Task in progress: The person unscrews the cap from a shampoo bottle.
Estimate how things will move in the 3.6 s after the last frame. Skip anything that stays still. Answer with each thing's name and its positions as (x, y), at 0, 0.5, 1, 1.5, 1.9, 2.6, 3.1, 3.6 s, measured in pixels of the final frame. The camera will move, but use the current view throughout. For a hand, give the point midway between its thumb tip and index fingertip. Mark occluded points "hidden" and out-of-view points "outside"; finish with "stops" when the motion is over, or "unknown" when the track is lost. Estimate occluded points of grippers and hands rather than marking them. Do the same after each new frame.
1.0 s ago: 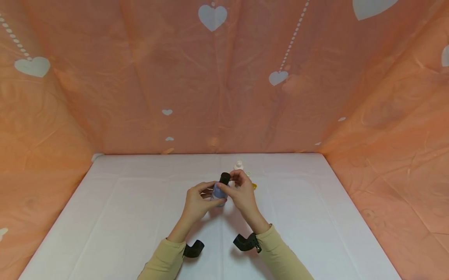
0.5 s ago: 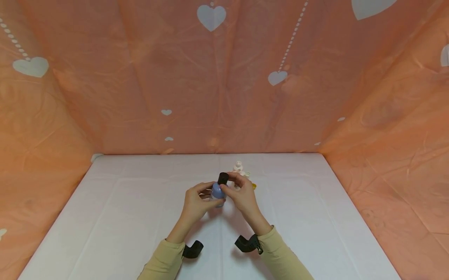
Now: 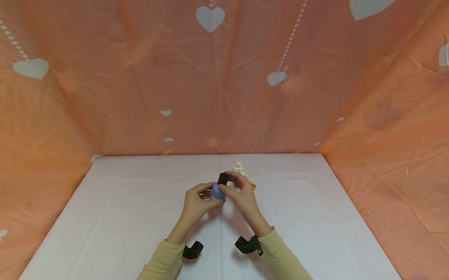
black bottle cap: (223, 179) (224, 179) (223, 178) (223, 179) (224, 178) (224, 178) (224, 177) (229, 172)
right hand: (219, 180) (220, 180) (219, 180) (219, 179) (220, 179) (219, 180) (219, 177) (224, 169)

